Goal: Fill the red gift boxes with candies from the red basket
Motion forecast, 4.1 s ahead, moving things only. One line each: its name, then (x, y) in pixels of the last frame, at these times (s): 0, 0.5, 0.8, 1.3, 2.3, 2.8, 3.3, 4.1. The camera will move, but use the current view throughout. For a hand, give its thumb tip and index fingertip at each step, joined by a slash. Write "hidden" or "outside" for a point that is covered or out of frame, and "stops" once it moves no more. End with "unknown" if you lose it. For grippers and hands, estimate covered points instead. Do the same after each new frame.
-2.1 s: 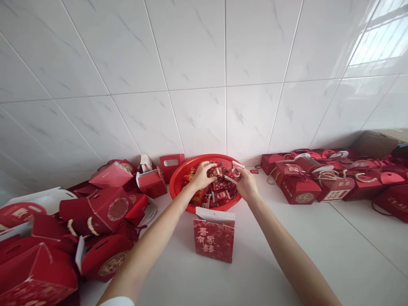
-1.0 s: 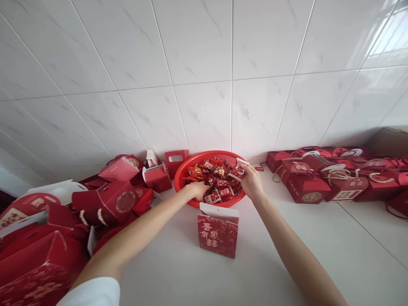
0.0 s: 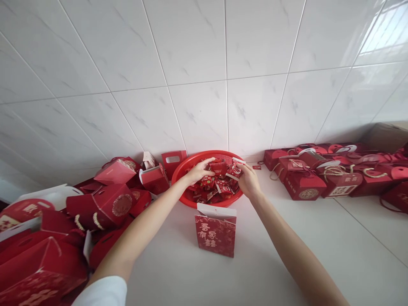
left hand: (215, 175)/(219, 159) (218, 166)/(217, 165) (216, 165)/(218, 166) (217, 167)/(219, 165) (220, 171)/(220, 162) (220, 166)/(220, 166) (218, 163)/(218, 165) (209, 181)/(213, 177)
right hand: (235, 163)/(235, 163) (235, 164)/(236, 163) (235, 163)/(235, 164) (234, 163)/(233, 162) (229, 166)/(227, 165) (231, 164)/(229, 163) (231, 163)/(231, 164) (227, 164)/(226, 164)

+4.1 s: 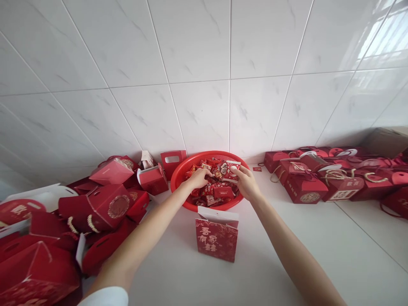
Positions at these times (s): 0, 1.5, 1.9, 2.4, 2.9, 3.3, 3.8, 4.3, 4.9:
left hand: (209, 183)/(213, 178) (208, 168)/(216, 167) (207, 169)/(213, 166) (217, 195)/(226, 186) (228, 198)/(228, 190) (219, 166)/(219, 159) (224, 170)/(224, 162) (224, 168)/(224, 158) (226, 169)/(225, 165)
right hand: (230, 165)/(228, 166) (231, 165)/(231, 165) (231, 165)/(230, 165) (234, 165)/(234, 165) stops

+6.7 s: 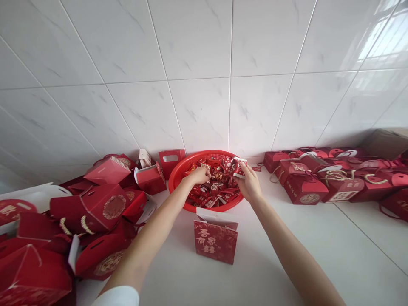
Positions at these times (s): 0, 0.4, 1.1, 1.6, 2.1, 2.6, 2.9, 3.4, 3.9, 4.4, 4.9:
red floral gift bag with gold characters: (215, 238) (215, 238) (215, 238) (215, 238) (215, 238) (221, 231) (220, 232) (220, 233) (220, 233) (220, 232) (221, 223)
handful of red wrapped candies: (237, 168) (238, 168) (238, 168) (240, 167) (232, 174) (225, 184) (219, 192) (221, 200) (223, 207) hidden hidden
left hand: (209, 180)/(212, 180) (220, 203)/(223, 204) (223, 202)/(218, 196) (222, 175)/(218, 176) (210, 192)/(211, 192) (216, 218)/(217, 207) (214, 229)/(218, 205) (215, 228)/(218, 205) (216, 229)/(219, 205) (215, 230)/(219, 204) (211, 206)/(216, 196)
right hand: (240, 161)/(238, 164) (240, 161)/(237, 164) (240, 161)/(238, 166) (242, 159)/(239, 161) (243, 165)/(234, 164) (226, 185)/(222, 184) (220, 192)/(228, 200) (218, 203)/(228, 210) (219, 206)/(214, 210) (224, 210)/(214, 208) (234, 195)/(228, 177)

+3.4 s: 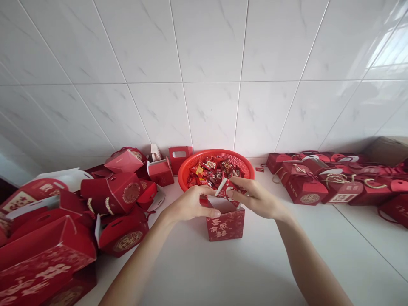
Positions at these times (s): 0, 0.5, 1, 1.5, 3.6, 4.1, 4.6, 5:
red floral gift bag with gold characters: (225, 221) (225, 221) (225, 221) (227, 211) hidden hidden hidden hidden
left hand: (221, 215)/(224, 196) (222, 215)/(225, 196) (221, 216)/(225, 195) (219, 196)/(223, 188) (225, 185)/(224, 184) (223, 191)/(226, 190) (200, 174)/(203, 172) (115, 183)/(119, 176)
right hand: (226, 191)/(235, 198) (227, 194)/(222, 198) (231, 199)/(221, 197) (241, 185)/(235, 170) unknown

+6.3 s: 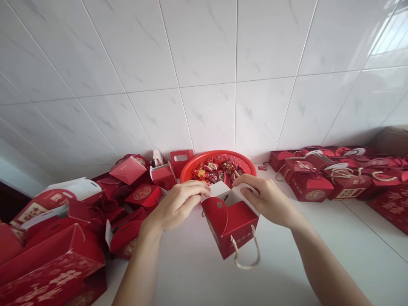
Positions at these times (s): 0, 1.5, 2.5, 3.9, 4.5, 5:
red gift box with rope handles: (229, 221) (227, 245) (222, 234) stops
left hand: (203, 192)/(210, 203) (212, 263)/(220, 225) (205, 193)/(205, 189) (226, 174)/(226, 169) (223, 172)/(225, 163) (226, 174)/(228, 167)
right hand: (243, 188)/(232, 190) (234, 238)/(235, 221) (234, 200)/(232, 196) (230, 172)/(233, 165) (234, 165)/(236, 167) (230, 169)/(234, 166)

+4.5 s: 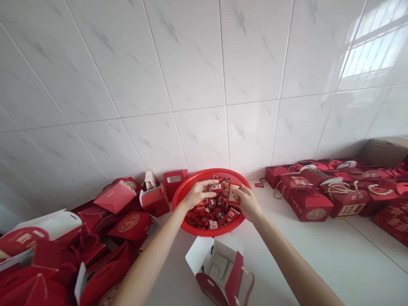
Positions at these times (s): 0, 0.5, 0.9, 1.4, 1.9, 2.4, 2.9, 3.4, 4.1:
left hand: (218, 195)/(220, 184) (222, 196)/(224, 188) (221, 191)/(224, 188) (218, 200)/(221, 196) (216, 200)/(219, 200) (214, 185)/(217, 182) (214, 189)/(224, 184) (218, 194)/(216, 195) (215, 188)/(215, 190)
right hand: (229, 186)/(232, 187) (225, 191)/(229, 187) (227, 190)/(230, 186) (230, 187)/(233, 186) (237, 184)/(239, 183) (233, 184)/(236, 183) (233, 184)/(235, 183) (234, 184)/(236, 184) (238, 182)/(239, 181)

